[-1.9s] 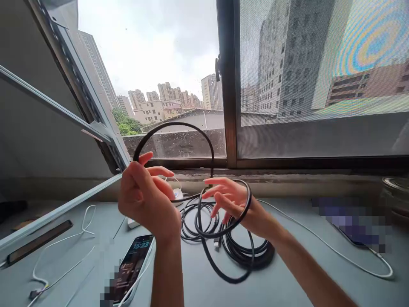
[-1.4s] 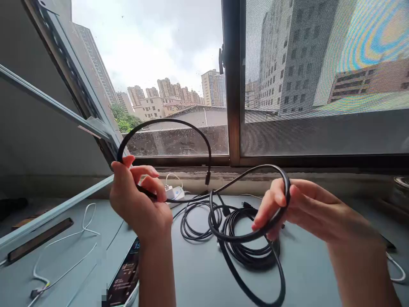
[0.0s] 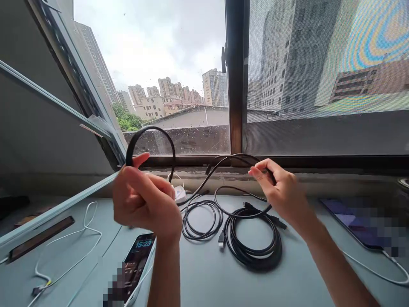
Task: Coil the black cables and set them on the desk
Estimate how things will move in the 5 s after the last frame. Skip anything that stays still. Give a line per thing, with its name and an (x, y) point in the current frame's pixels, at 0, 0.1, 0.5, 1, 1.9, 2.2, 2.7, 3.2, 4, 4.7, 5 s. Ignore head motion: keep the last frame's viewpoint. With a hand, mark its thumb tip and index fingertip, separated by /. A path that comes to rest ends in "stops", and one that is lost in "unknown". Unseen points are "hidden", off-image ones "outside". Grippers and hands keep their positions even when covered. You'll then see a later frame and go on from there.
black HDMI cable: (210, 173) (207, 173) (204, 169) (227, 181) (176, 169) (181, 169) (173, 162) (218, 170) (183, 179) (201, 180) (222, 192)
left hand: (125, 171)/(163, 187) (117, 168)/(145, 173) (99, 166)/(121, 175) (201, 162)/(215, 180) (157, 152)/(171, 166) (152, 149)/(169, 161) (124, 139)/(150, 134) (193, 149)/(199, 146) (122, 165)/(134, 152) (128, 152)/(146, 141) (199, 153)/(207, 155)
right hand: (250, 169)/(254, 176) (260, 163)/(261, 169) (248, 185)/(246, 188) (254, 199)/(256, 197) (243, 225)/(277, 235) (202, 261)/(206, 222) (248, 172)/(238, 159) (295, 159)/(286, 141) (264, 195)/(249, 198) (297, 160)/(288, 154) (273, 157)/(272, 149)

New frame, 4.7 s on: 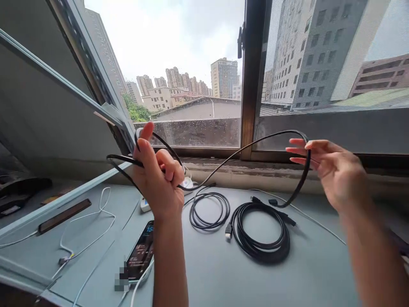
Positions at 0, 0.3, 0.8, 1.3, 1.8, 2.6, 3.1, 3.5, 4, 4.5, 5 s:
black HDMI cable: (214, 169) (234, 183) (255, 190) (258, 194) (298, 182) (279, 201) (315, 199) (311, 184) (293, 195) (296, 196) (320, 199)
left hand: (143, 135)/(160, 125) (214, 140)/(221, 144) (253, 160)/(264, 178) (264, 160)/(265, 201) (273, 176)/(249, 140) (253, 164)/(242, 195) (273, 176)/(268, 201) (263, 158)/(277, 173) (240, 151)/(245, 177) (248, 153)/(245, 189) (259, 158)/(264, 193)
right hand: (319, 153)/(308, 147) (292, 148)/(290, 141) (275, 166)/(279, 141) (259, 195)/(259, 155) (319, 172)/(332, 137) (281, 180)/(275, 160) (345, 182)/(354, 148) (352, 181)/(388, 145) (305, 178)/(327, 133) (314, 173)/(329, 140) (354, 185)/(380, 148)

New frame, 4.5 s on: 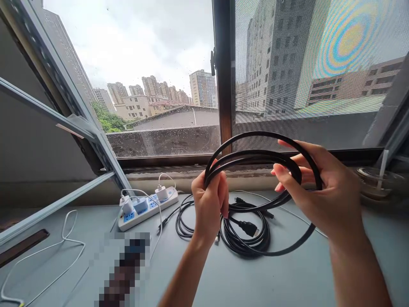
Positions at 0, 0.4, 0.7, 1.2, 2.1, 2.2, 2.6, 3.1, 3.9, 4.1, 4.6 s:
black HDMI cable: (262, 189) hidden (306, 184) (310, 172) (234, 180) (234, 178) (239, 180) (251, 189) (247, 222) stops
left hand: (222, 159)/(224, 190) (232, 162)/(240, 192) (263, 188)/(267, 232) (265, 182)/(261, 182) (237, 166)/(229, 167) (232, 162)/(221, 163) (193, 152)/(202, 189) (216, 158)/(210, 185) (226, 215)/(224, 203) (232, 215)/(229, 207) (248, 218)/(240, 215)
right hand: (274, 170)/(280, 144) (293, 175)/(303, 148) unknown

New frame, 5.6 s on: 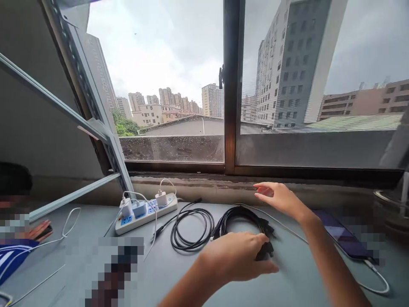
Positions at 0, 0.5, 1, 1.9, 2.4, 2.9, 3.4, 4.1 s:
black HDMI cable: (192, 229) (192, 229) (193, 229) (207, 187) (219, 198) (247, 177) (245, 170) (260, 201)
left hand: (280, 275)/(270, 249) (207, 217)/(192, 216) (217, 212)/(211, 220) (227, 176)/(218, 161) (231, 188)/(238, 170) (185, 165)/(190, 153) (140, 150)/(158, 150) (177, 159)/(194, 196)
right hand: (255, 194)/(253, 189) (282, 184)/(276, 179) (279, 193)/(273, 187) (216, 215)/(212, 209) (245, 199)/(231, 198) (379, 152)/(339, 149) outside/(385, 139) unknown

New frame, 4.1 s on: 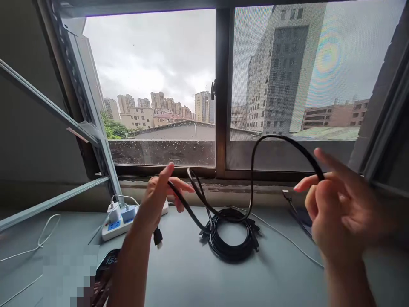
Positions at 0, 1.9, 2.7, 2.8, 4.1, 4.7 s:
black HDMI cable: (243, 196) (251, 222) (228, 196) (230, 197) (223, 195) (225, 200)
left hand: (175, 162)/(188, 195) (252, 204)/(256, 224) (227, 184)/(219, 185) (217, 175)/(218, 193) (213, 179)/(194, 204) (210, 177)/(196, 200)

